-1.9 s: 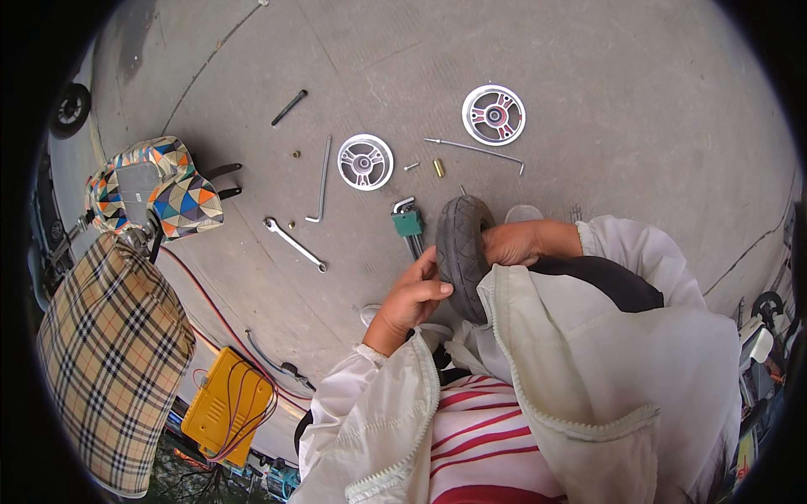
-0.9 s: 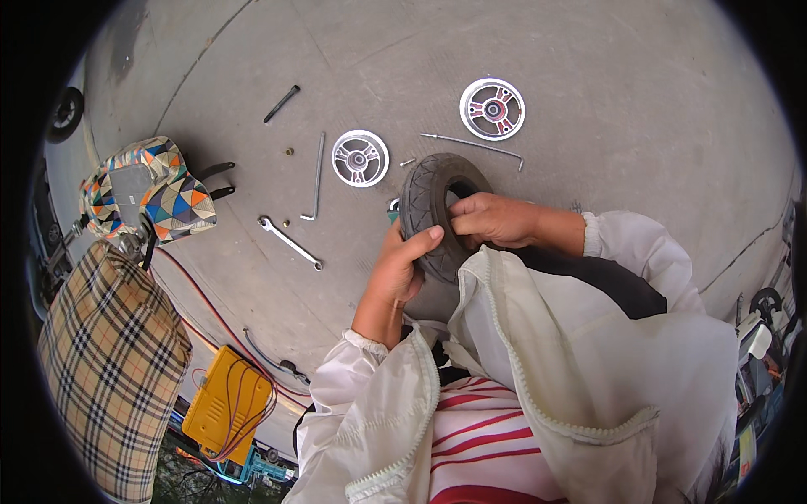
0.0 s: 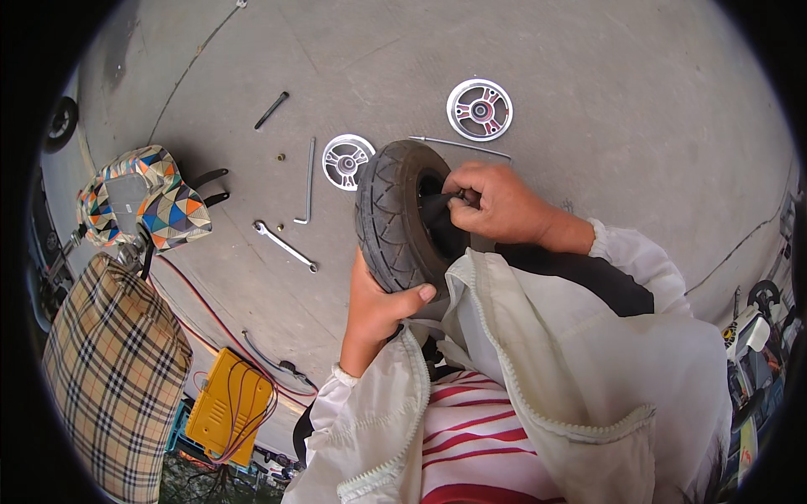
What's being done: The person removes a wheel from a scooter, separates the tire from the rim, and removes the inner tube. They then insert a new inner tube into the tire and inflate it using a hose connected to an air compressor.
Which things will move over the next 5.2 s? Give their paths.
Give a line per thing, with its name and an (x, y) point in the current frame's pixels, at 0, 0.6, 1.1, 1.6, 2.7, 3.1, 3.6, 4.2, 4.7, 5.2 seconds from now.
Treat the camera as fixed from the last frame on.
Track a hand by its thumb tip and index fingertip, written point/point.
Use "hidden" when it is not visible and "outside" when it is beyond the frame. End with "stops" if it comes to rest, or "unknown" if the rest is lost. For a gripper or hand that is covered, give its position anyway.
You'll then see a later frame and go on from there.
small black treaded tire: (411, 220) (388, 197) (376, 156) (356, 263) (314, 276) (275, 338) (296, 246) (278, 227) (310, 332) (317, 281)
black rubber inner tube: (444, 205) (415, 193) hidden hidden (334, 269) (373, 336) (373, 226) (326, 213) (394, 324) (374, 257)
left hand: (431, 286)/(404, 221) (391, 248)/(376, 188) (359, 143)/(361, 117) (352, 300)/(333, 213) (252, 284)/(302, 240) (265, 443)/(281, 290) (294, 302)/(306, 218) (307, 258)/(303, 211) (329, 433)/(322, 349) (331, 316)/(344, 263)
right hand: (454, 207)/(450, 199) (417, 206)/(409, 184) (385, 132)/(384, 119) (391, 265)/(391, 243) (353, 326)/(339, 251) (429, 348)/(391, 313) (393, 259)/(376, 211) (351, 232)/(309, 191) (426, 302)/(406, 290) (378, 293)/(377, 239)

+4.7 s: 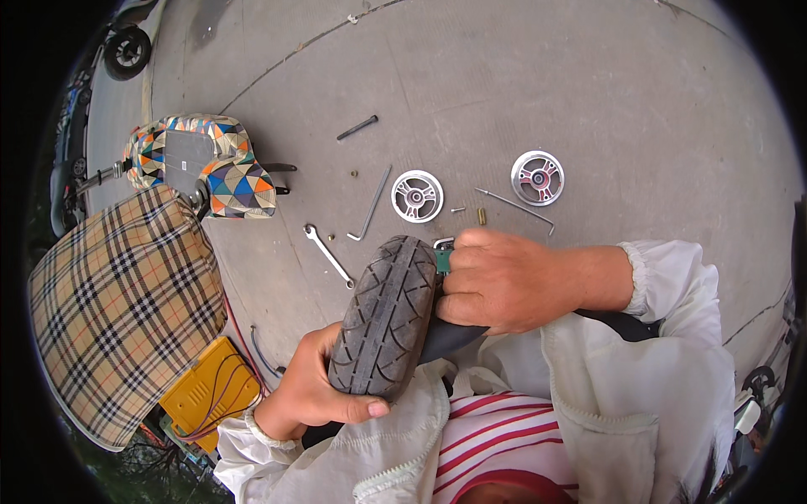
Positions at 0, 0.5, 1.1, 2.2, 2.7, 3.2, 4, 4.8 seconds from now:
small black treaded tire: (385, 320) (399, 283) (405, 358) (405, 358) (416, 304) (409, 339) (467, 148) (470, 135)
black rubber inner tube: (451, 333) (442, 276) (479, 351) (472, 294) (473, 256) (475, 261) (585, 171) (536, 184)
left hand: (382, 414)/(383, 341) (413, 308)/(419, 273) (389, 425)/(406, 366) (394, 385)/(414, 343) (445, 328)/(432, 301) (394, 355)/(414, 327) (506, 200)/(489, 158) (406, 201)/(397, 208)
right hand: (481, 320)/(472, 304) (437, 307)/(448, 261) (502, 351)/(483, 333) (467, 311)/(459, 309) (456, 313)/(451, 278) (479, 321)/(475, 303) (615, 178)/(591, 177) (585, 163)/(554, 176)

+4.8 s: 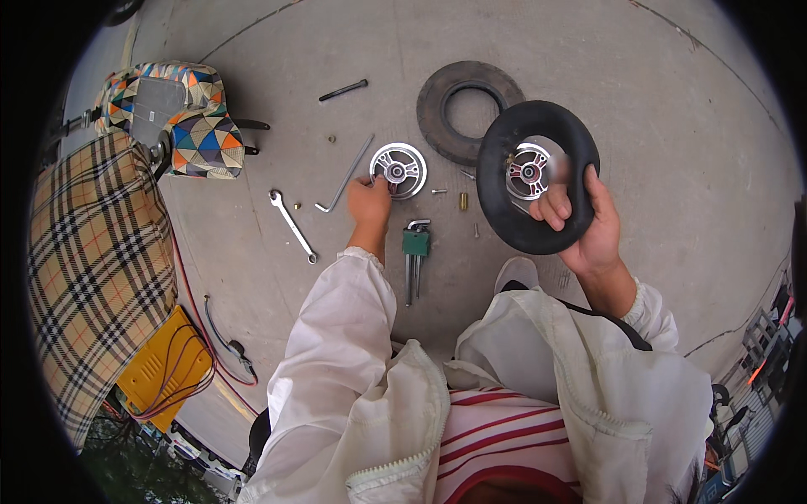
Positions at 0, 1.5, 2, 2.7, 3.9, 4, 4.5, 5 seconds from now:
black rubber inner tube: (538, 176) (517, 201) (519, 199) (519, 201) (531, 201) (538, 197) (533, 204) (532, 205)
silver and red wheel rim half: (397, 171) (426, 175) (420, 180) (421, 184) (417, 175) (414, 174) (415, 193) (414, 190)
left hand: (382, 174)/(371, 181) (444, 199)/(436, 195) (427, 207)/(427, 206) (428, 215)/(425, 208) (421, 204)/(417, 196) (417, 201)/(410, 191) (418, 224)/(414, 215) (416, 221)/(414, 216)
right hand: (593, 165)/(560, 172) (589, 170)/(562, 192) (590, 169)/(559, 191) (585, 170)/(552, 191) (591, 175)/(561, 192) (599, 175)/(570, 190) (595, 180)/(560, 194) unknown

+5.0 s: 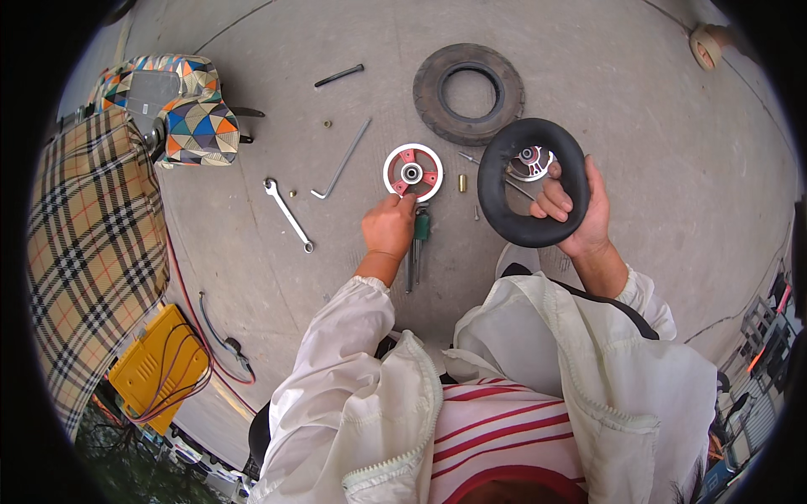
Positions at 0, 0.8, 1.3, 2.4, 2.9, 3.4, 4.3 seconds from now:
black rubber inner tube: (533, 182) (532, 184) (530, 184) (597, 157) (587, 160) (512, 190) (410, 185)
silver and red wheel rim half: (412, 173) (385, 149) (394, 156) (373, 169) (373, 170) (389, 166) (389, 166)
left hand: (414, 206)/(411, 201) (353, 166)/(364, 162) (366, 168)/(376, 167) (352, 179)/(348, 179) (353, 179)/(347, 178) (477, 216)/(466, 183) (332, 198)/(385, 176)

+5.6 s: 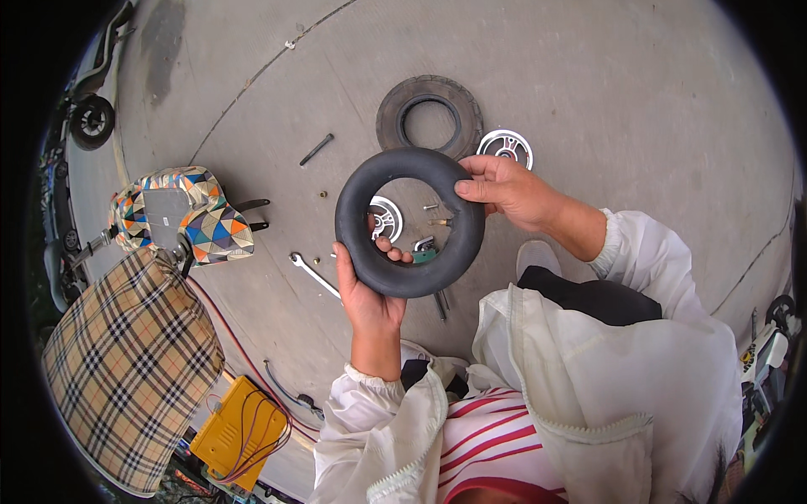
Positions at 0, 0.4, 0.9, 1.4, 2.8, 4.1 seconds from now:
black rubber inner tube: (410, 223) (421, 222) (396, 203) (414, 212) hidden hidden
left hand: (331, 246)/(369, 218) (366, 236)/(384, 232) (371, 249)/(337, 223) (386, 276)/(398, 216) unknown
right hand: (458, 183)/(446, 180) (460, 174)/(445, 182) (457, 183)/(441, 185) (465, 210)/(446, 177) unknown

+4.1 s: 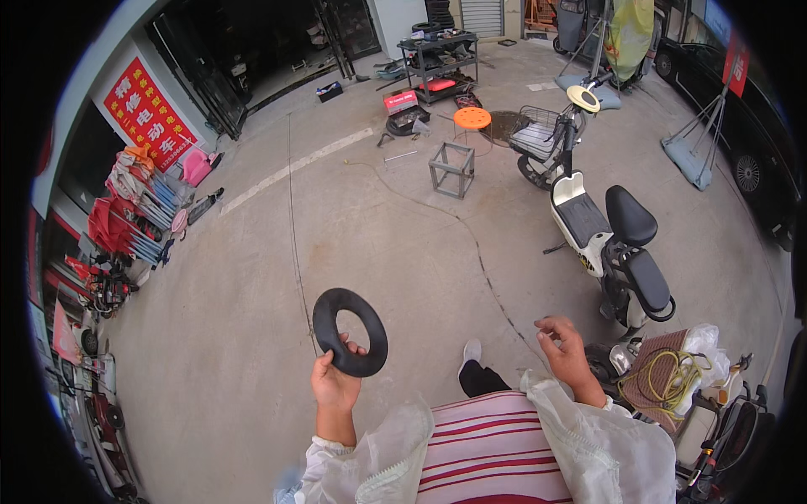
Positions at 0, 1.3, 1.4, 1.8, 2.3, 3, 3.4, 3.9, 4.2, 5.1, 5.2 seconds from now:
black rubber inner tube: (351, 333) (377, 61) (386, 57) (384, 52) (367, 52) (399, 40) (399, 37) (398, 37) (406, 34) stops
left hand: (325, 353)/(341, 337) (373, 62)/(382, 63) (373, 59)/(383, 61) (372, 50)/(376, 53) (361, 51)/(362, 52) (395, 39)/(395, 40) (396, 36)/(396, 38) (395, 35)/(395, 37) (403, 31)/(403, 34) stops
right hand: (541, 337)/(540, 325) (378, 61)/(380, 49) (388, 51)/(387, 50) (403, 52)/(401, 58) (458, 117)/(458, 122) (472, 81)/(472, 85) (466, 68)/(465, 72) (470, 40)/(471, 42) (470, 39)/(470, 39) (465, 34)/(467, 33) (461, 29)/(463, 30)

